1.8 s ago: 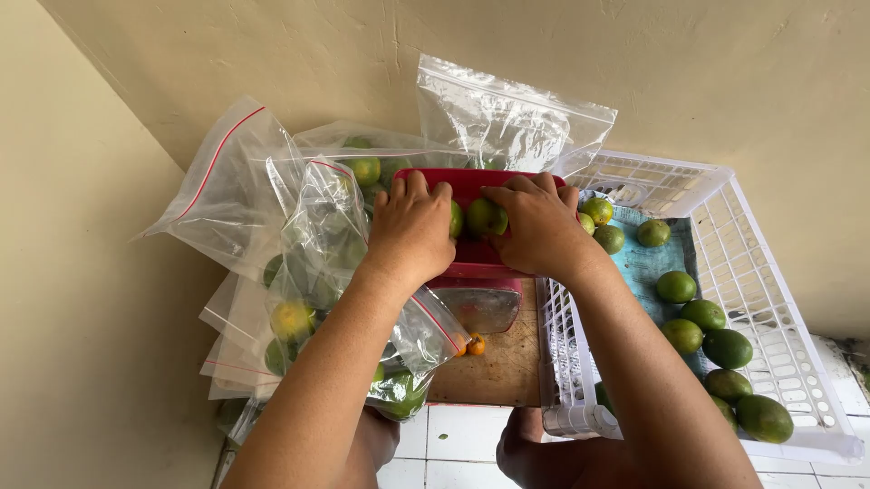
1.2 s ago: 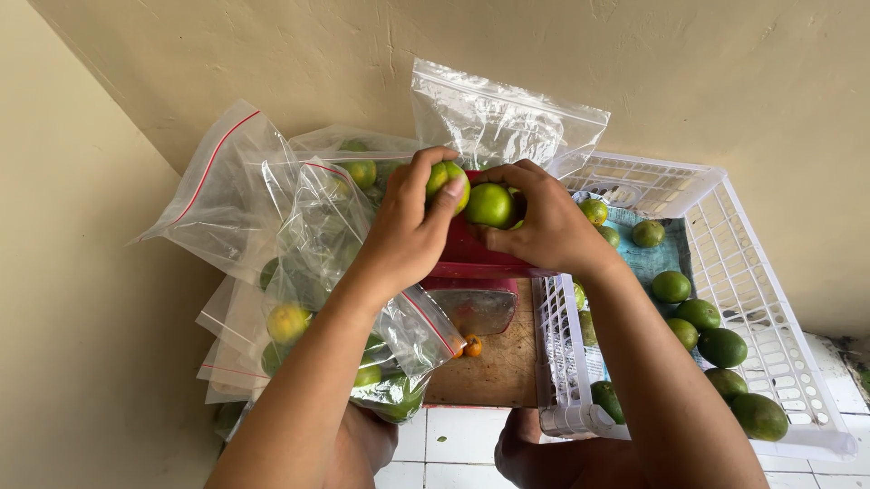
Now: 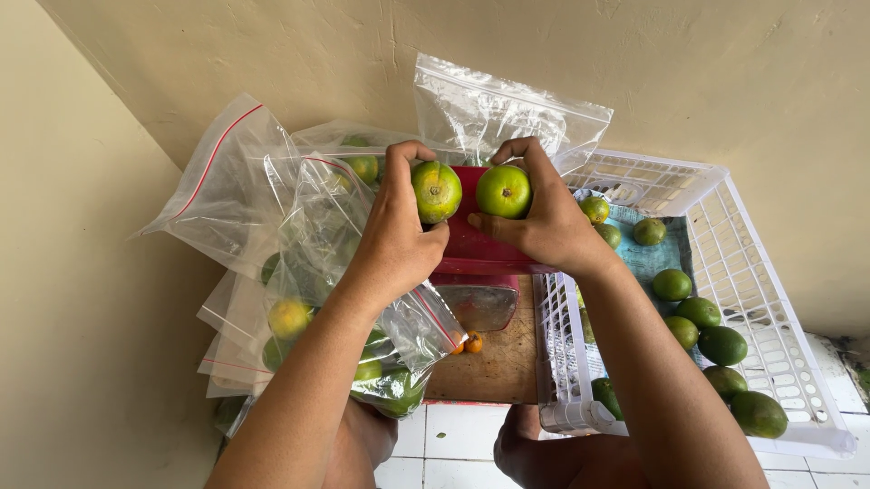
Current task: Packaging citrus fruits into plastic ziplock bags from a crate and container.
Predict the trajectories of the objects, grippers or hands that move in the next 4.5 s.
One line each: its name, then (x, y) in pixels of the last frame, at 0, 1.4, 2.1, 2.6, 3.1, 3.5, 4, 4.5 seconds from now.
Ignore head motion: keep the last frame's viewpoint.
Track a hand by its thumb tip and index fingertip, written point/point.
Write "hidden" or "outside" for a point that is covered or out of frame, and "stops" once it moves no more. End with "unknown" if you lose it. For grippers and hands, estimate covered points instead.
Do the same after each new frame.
yellow-green citrus fruit: (435, 192) (459, 197) (471, 199) (473, 200) (444, 219) (412, 229) (374, 227) hidden
light green citrus fruit: (503, 192) (480, 242) stops
clear ziplock bag of citrus: (362, 302) (362, 302) (362, 302) (362, 302) (374, 313) (372, 311) (355, 310) (345, 309)
left hand: (438, 227)/(431, 159) (476, 225)/(479, 151) (478, 218)/(482, 162) (457, 200)/(453, 190) (366, 220)/(345, 179) (328, 192)/(308, 152) (320, 187)/(328, 138) (244, 159)/(226, 133)
right hand: (472, 226)/(494, 163) (462, 180)/(450, 155) (489, 164)/(479, 175) (468, 192)/(454, 176) (439, 207)/(429, 194) (399, 253)/(413, 198) (377, 237)/(384, 201) (350, 299)/(346, 272)

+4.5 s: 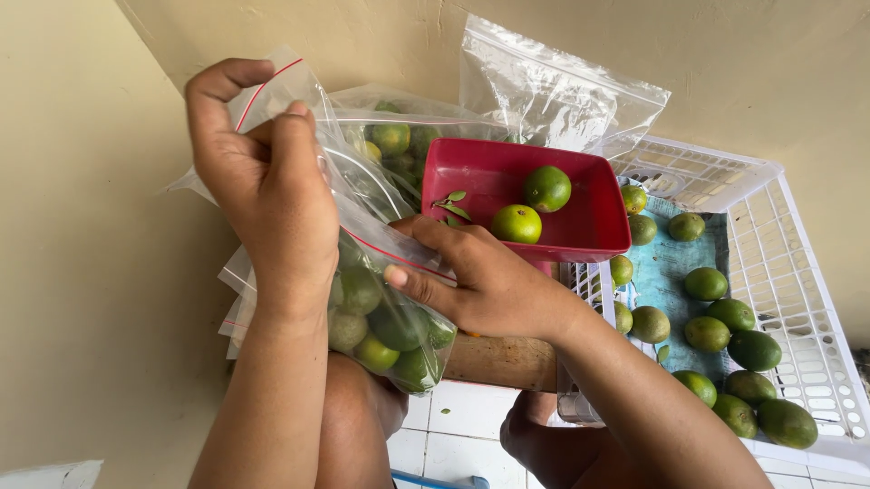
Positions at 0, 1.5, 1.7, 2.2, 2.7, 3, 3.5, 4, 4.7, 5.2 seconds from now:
light green citrus fruit: (515, 225) (529, 219) (525, 221) (517, 200) (513, 163) (506, 173) (498, 181) (504, 185) (506, 210) (514, 212)
dark green citrus fruit: (546, 189) (546, 189) (543, 196) (552, 180) (556, 183) (546, 177) (549, 179) (559, 176) (536, 188) (546, 173)
clear ziplock bag of citrus: (381, 285) (384, 259) stops
left hand: (290, 117)/(273, 85) (532, 232)/(516, 209) (539, 233)/(503, 221) (525, 228)/(506, 179) (534, 149)/(533, 151) (506, 135)/(523, 146) (514, 212)/(512, 163) (527, 210)/(501, 166) (499, 229)/(492, 200) (503, 197)/(509, 181)
right hand: (391, 276)/(384, 247) (549, 205)/(535, 163) (545, 209)/(543, 173) (548, 181)/(548, 153) (539, 158)/(533, 160) (535, 157)/(538, 143) (529, 162)/(533, 157) (530, 153)/(538, 160) (529, 162)/(527, 168) (517, 183)/(533, 149)

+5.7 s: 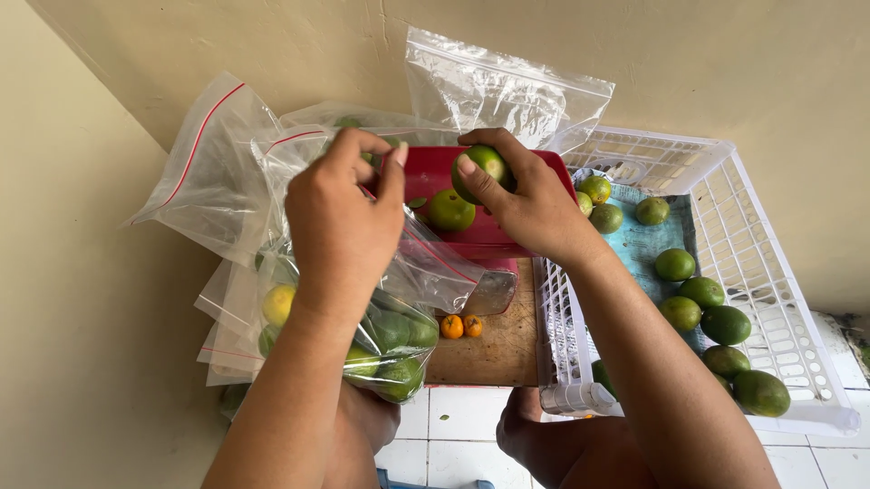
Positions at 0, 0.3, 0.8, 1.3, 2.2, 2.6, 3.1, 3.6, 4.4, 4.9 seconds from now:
light green citrus fruit: (450, 211) (450, 211) (450, 211) (450, 211) (450, 211) (450, 211) (464, 198) (481, 173) (467, 179) (469, 172)
dark green citrus fruit: (480, 174) (438, 183) (354, 202) hidden hidden hidden hidden hidden hidden hidden
clear ziplock bag of citrus: (367, 292) (369, 287) (331, 294) (310, 304) (312, 291) (318, 286) stops
left hand: (399, 154)/(385, 156) (376, 152)/(289, 118) (284, 146)/(249, 110) (238, 153)/(208, 98) (202, 123)/(159, 104) (417, 144)/(425, 112) (453, 200)/(449, 194) (489, 162)/(482, 138) (470, 147)/(465, 161) (451, 150)/(470, 130)
right hand: (457, 158)/(461, 140) (421, 205)/(442, 155) (346, 216)/(345, 162) (318, 246)/(297, 227) (412, 259)/(422, 257) (467, 186)/(466, 185) (457, 222)/(459, 184) (473, 200)/(496, 148) (492, 163)/(484, 166) (471, 170)/(474, 141)

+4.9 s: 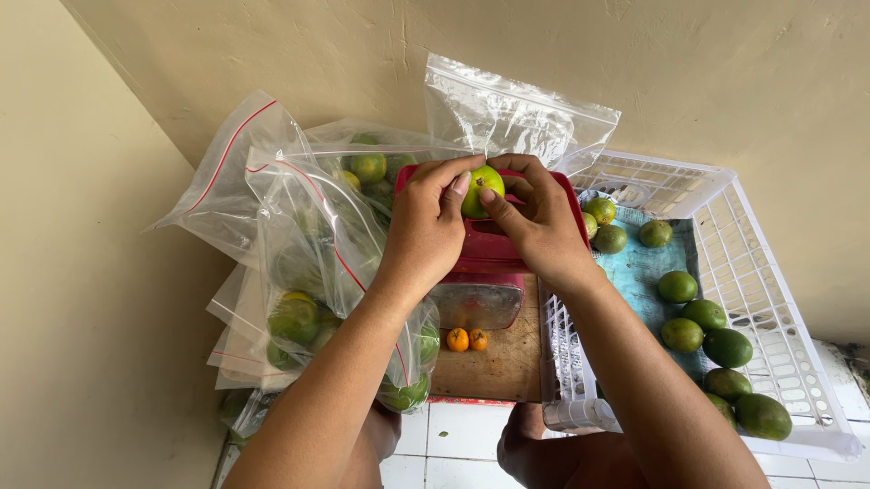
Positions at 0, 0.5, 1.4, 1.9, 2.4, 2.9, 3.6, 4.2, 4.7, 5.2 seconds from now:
light green citrus fruit: (480, 192) (476, 189) (408, 206) (333, 253) (352, 249) hidden hidden hidden hidden hidden
clear ziplock bag of citrus: (340, 292) (340, 292) (340, 292) (347, 311) (349, 301) (334, 278) stops
olive green citrus fruit: (610, 238) (610, 238) (610, 238) (610, 238) (610, 238) (610, 238) (617, 252) (623, 262) (635, 312) (625, 345)
small green citrus fruit: (578, 278) (578, 278) (578, 278) (578, 278) (578, 278) hidden hidden (594, 290) (596, 313) (603, 319)
left hand: (464, 170)/(482, 152) (469, 167)/(479, 155) (283, 126)/(282, 197) (307, 166)/(295, 144) (264, 149)/(241, 119) (525, 222)/(537, 201) (632, 246)/(629, 217) (595, 268)/(589, 233) (607, 267)/(581, 267) (607, 301)/(589, 299)
right hand: (482, 190)/(485, 162) (497, 178)/(502, 169) (411, 224)/(426, 178) (332, 274)/(334, 236) (355, 251)/(348, 234) (511, 248)/(514, 239) (634, 252)/(632, 224) (606, 274)/(617, 248) (616, 277)/(613, 280) (611, 310)/(626, 325)

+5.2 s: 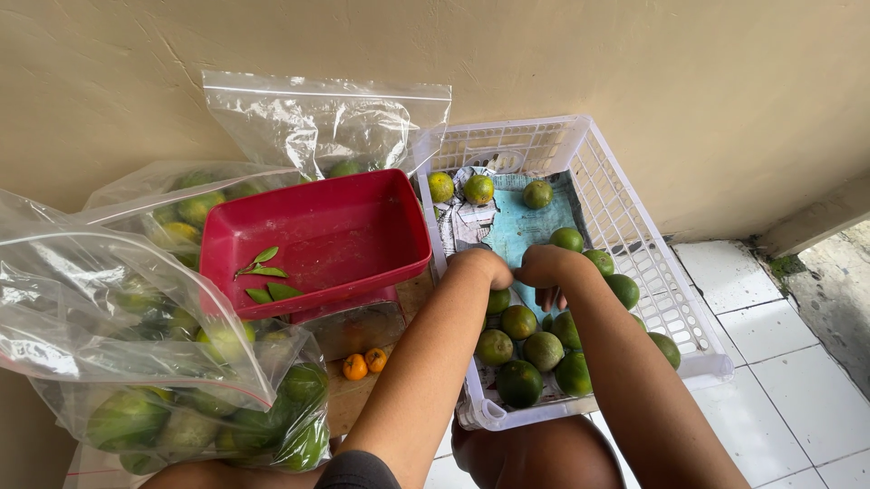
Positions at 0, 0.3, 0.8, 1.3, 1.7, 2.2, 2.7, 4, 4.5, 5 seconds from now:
yellowish mottled citrus fruit: (478, 189) (478, 189) (499, 211) (513, 220) (585, 291) stops
dull green citrus fruit: (537, 194) (537, 194) (537, 194) (537, 194) (537, 194) (537, 194) (537, 194) (540, 209) (546, 258) (556, 268)
small yellow citrus fruit: (439, 187) (439, 187) (439, 187) (439, 187) (439, 187) (439, 187) (439, 187) (437, 197) (518, 248) (518, 279)
left hand: (499, 278)/(488, 278) (495, 276)/(491, 279) (494, 237)/(483, 209) (494, 241)/(485, 220) (501, 242)/(500, 237) (512, 286)/(515, 284) (504, 282)/(506, 281) (466, 209)/(451, 193) (520, 257)/(515, 240) (529, 263)/(534, 266)
right hand: (505, 286)/(527, 295) (515, 282)/(528, 293) (519, 245)/(505, 198) (517, 248)/(504, 207) (532, 241)/(517, 236) (523, 277)/(522, 275) (524, 279)/(523, 289) (541, 231)/(543, 184) (536, 235)/(542, 233) (525, 246)/(542, 240)

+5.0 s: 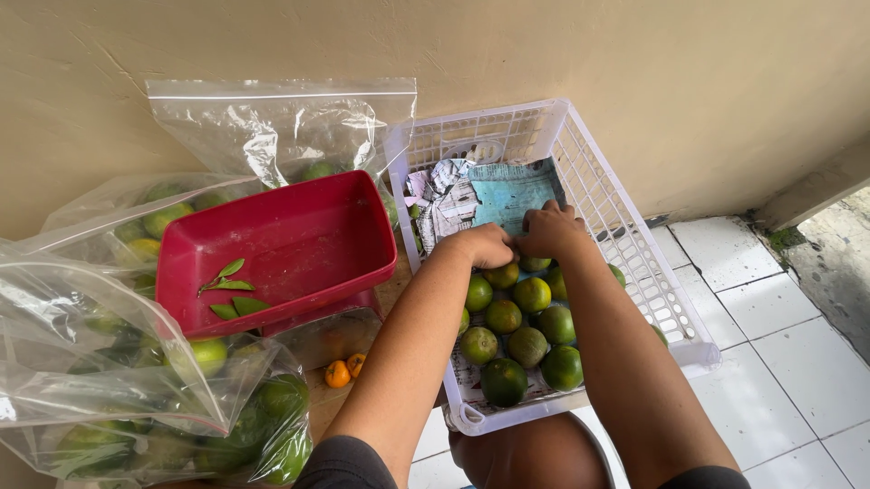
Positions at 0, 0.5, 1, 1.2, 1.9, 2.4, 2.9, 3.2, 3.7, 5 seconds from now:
clear ziplock bag of citrus: (143, 380) (143, 380) (143, 380) (143, 380) (143, 380) (143, 380) (143, 380) (143, 380) (143, 380) (165, 381)
round green citrus fruit: hidden (540, 227) (485, 348) (470, 379) (470, 379) (470, 379) (470, 379) (470, 379) hidden hidden
left hand: (509, 257)/(516, 258) (510, 263)/(514, 265) (501, 253)/(503, 260) (505, 262)/(498, 263) (505, 261)/(503, 259) (508, 268)/(505, 264) (524, 233)/(525, 228) (536, 231)/(552, 176) (280, 228)/(303, 138) outside
right hand: (508, 238)/(526, 230) (527, 232)/(530, 220) (469, 335)/(482, 334) (471, 300)/(478, 303) (516, 252)/(517, 238) (522, 251)/(531, 252) (529, 238)/(543, 230) (542, 205)/(544, 182) (351, 255)/(354, 221) (268, 288)/(275, 291)

